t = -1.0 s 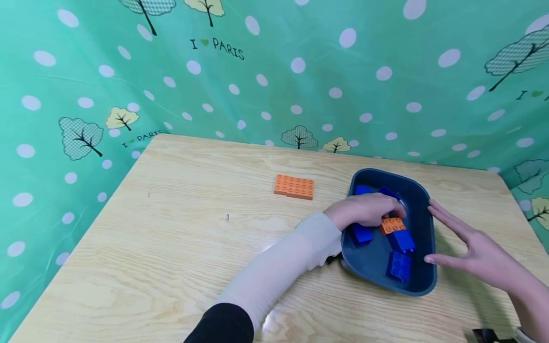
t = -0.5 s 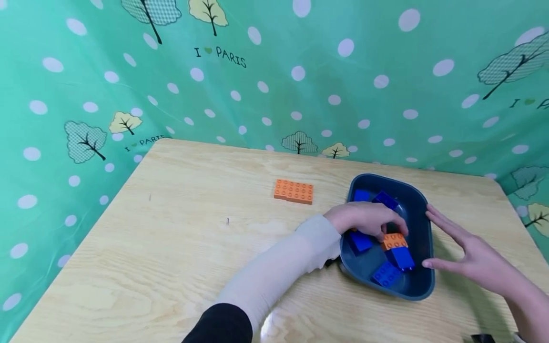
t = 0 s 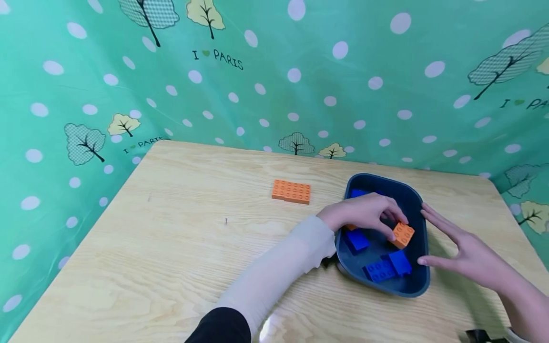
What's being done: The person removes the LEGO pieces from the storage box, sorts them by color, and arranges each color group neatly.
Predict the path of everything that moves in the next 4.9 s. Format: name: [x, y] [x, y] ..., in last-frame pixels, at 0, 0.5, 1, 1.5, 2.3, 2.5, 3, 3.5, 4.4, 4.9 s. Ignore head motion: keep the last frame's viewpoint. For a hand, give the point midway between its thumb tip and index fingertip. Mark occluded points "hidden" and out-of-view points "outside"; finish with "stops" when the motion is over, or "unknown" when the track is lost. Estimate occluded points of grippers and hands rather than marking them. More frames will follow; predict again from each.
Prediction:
orange LEGO brick: [402, 234] [396, 196] [282, 164] [259, 185] [267, 188] stops
orange LEGO brick: [351, 227] [351, 227] [351, 227] [351, 227] [351, 227] [351, 227] [351, 227] [351, 227] [351, 227] [363, 238]
left hand: [402, 233] [386, 193] [275, 162] [254, 185] [262, 187] [263, 184] [275, 171] [299, 171] [375, 208] [398, 233]

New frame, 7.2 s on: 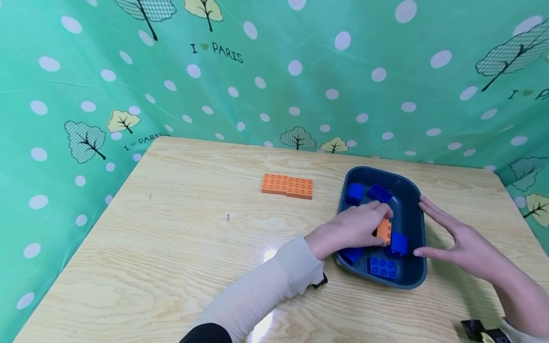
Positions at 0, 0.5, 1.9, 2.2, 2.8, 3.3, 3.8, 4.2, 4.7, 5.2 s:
orange LEGO brick: [383, 232] [375, 193] [253, 177] [257, 180] stops
left hand: [389, 234] [371, 192] [245, 176] [249, 179] [250, 179] [258, 170] [284, 173] [311, 180] [354, 210] [388, 253]

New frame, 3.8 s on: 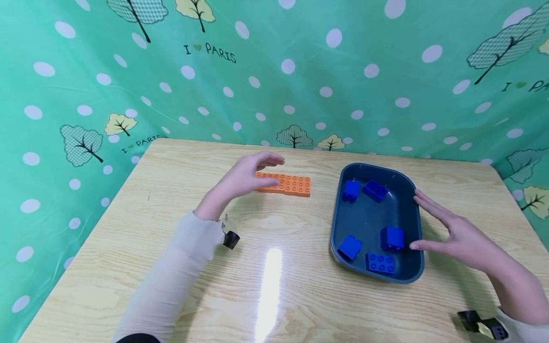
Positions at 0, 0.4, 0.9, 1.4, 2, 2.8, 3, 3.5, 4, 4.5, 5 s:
blue six-stud LEGO brick: [381, 263] [381, 263] [381, 263] [381, 263] [383, 265] [395, 251] [392, 237] [350, 191] [316, 190] [305, 197] [303, 203]
left hand: [279, 172] [306, 178] [349, 207] [384, 249] [383, 266] [392, 251] [389, 237] [345, 192] [310, 191] [299, 199] [298, 203]

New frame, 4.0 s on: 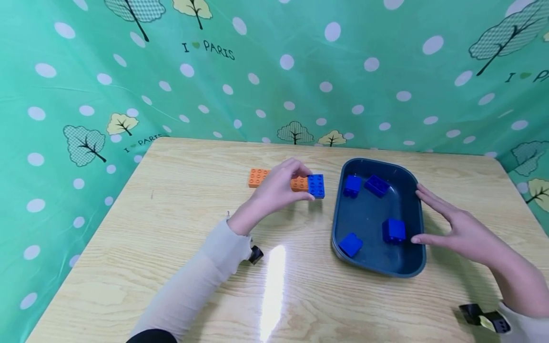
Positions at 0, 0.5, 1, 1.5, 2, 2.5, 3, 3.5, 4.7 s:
blue six-stud LEGO brick: [316, 186] [305, 194] [303, 199] [303, 204] stops
blue square LEGO brick: [351, 245] [351, 245] [351, 245] [351, 245] [351, 245] [351, 245] [351, 245] hidden [380, 240]
left hand: [310, 187] [299, 195] [299, 199] [299, 205] [300, 207] [304, 201] [357, 218] [369, 238] [383, 243]

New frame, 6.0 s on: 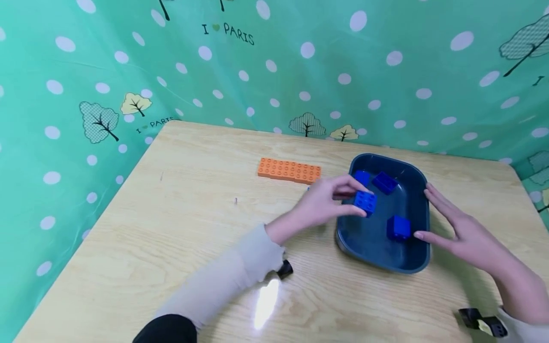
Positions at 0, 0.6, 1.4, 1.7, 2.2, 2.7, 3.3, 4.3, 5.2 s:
blue square LEGO brick: [365, 203] [300, 178] [302, 190] stops
left hand: [366, 205] [298, 181] [298, 192] [300, 191] [309, 180] [355, 185] [391, 208] [386, 223] [396, 221]

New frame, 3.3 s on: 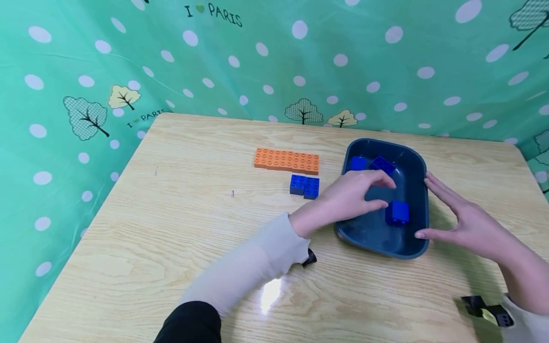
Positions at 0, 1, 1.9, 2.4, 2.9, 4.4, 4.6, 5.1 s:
blue square LEGO brick: [397, 213] [401, 210] [400, 211] [374, 174] [291, 165] [288, 182] stops
left hand: [391, 197] [387, 212] [397, 210] [367, 175] [284, 165] [281, 181] [284, 171] [343, 156]

